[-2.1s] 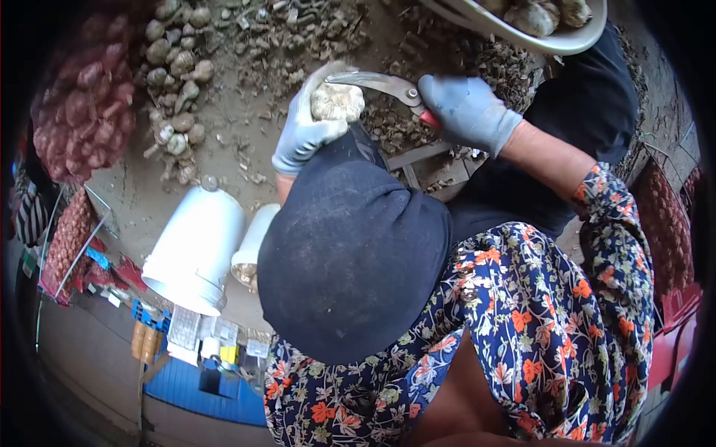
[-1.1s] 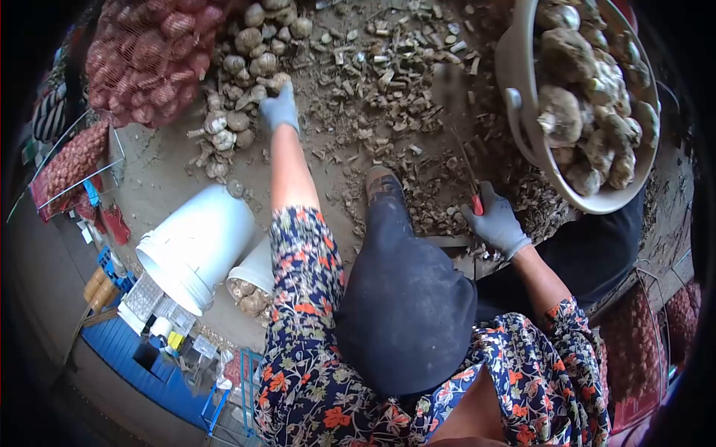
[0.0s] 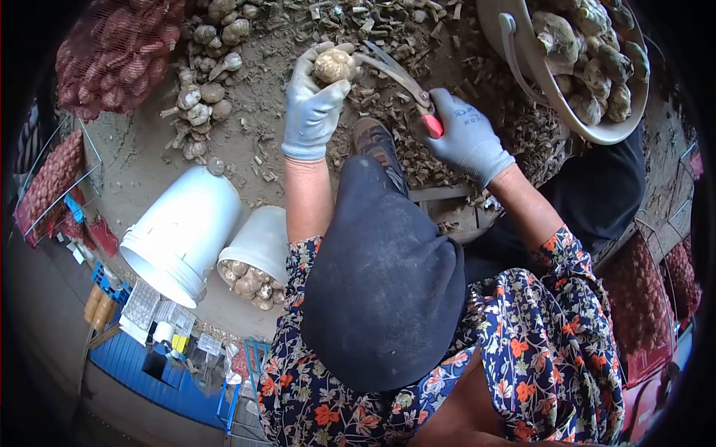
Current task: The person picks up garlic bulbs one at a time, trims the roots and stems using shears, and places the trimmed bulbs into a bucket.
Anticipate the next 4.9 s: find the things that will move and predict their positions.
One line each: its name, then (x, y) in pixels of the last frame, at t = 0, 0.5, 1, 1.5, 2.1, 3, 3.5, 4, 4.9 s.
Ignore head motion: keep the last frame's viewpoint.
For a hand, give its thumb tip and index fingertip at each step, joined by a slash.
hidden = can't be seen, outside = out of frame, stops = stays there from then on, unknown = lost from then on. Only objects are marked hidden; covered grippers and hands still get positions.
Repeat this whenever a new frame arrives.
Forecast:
red-handled metal shears: (414, 92) (406, 91) (427, 99) (460, 143) (455, 126) (392, 90) (414, 88) (428, 110) (398, 127)
tan garlic bulb: (333, 66) (349, 68) (379, 65) hidden hidden hidden hidden hidden hidden
off-white garlic bulb: hidden hidden hidden hidden hidden (323, 67) (350, 77) (361, 105) (356, 103)
left hand: (349, 79)/(330, 44) (375, 87)/(349, 51) (397, 78)/(370, 48) unknown
right hand: (421, 128)/(435, 109) (414, 123)/(435, 96) (436, 125)/(448, 119) (460, 148)/(473, 144) (450, 140)/(461, 134) (404, 123)/(424, 96) (424, 120)/(439, 105) (448, 133)/(455, 107) (396, 160)/(415, 145)

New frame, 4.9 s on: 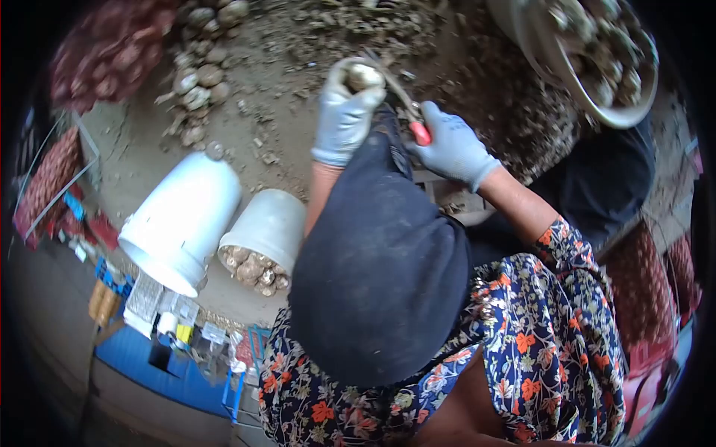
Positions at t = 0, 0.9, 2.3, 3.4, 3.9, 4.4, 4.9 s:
red-handled metal shears: (406, 104) (355, 84) (429, 98) (476, 115) (470, 118) (438, 103) (370, 83)
white garlic bulb: (196, 98) (250, 77) (376, 68) hidden hidden hidden hidden
white garlic bulb with long stem: (185, 80) (185, 80) (185, 80) (185, 80) (185, 80) (220, 76) (283, 76)
left hand: (377, 91)/(362, 63) (272, 72)/(251, 68) (395, 88)/(383, 55) (576, 56)/(623, 61) (265, 31)/(262, 29) (195, 71)/(169, 91) (310, 78)/(281, 63)
right hand: (404, 137)/(423, 123) (371, 114)/(379, 89) (449, 133)/(459, 109) (467, 121)/(477, 120) (463, 134)/(473, 122) (433, 128)/(444, 113) (386, 108)/(388, 82)

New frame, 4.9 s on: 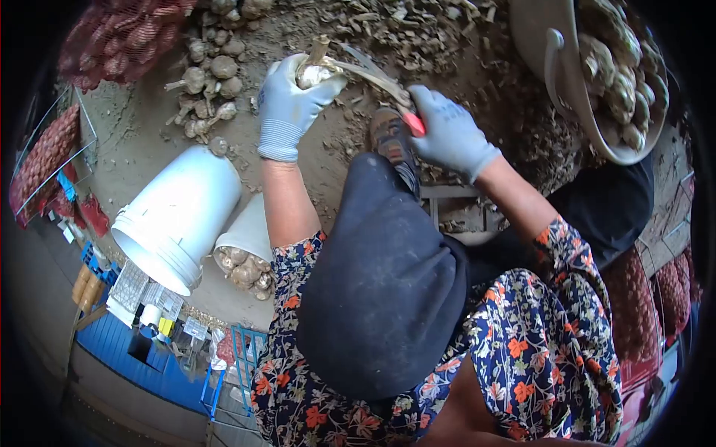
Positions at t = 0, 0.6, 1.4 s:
red-handled metal shears: (397, 95) (441, 121) (442, 109)
white garlic bulb with long stem: (314, 76) (354, 57) (378, 79)
left hand: (341, 82)/(311, 63) (343, 73)/(354, 41) (405, 100)/(370, 56)
right hand: (410, 122)/(414, 96) (441, 150)/(454, 134) (446, 142)/(467, 118)

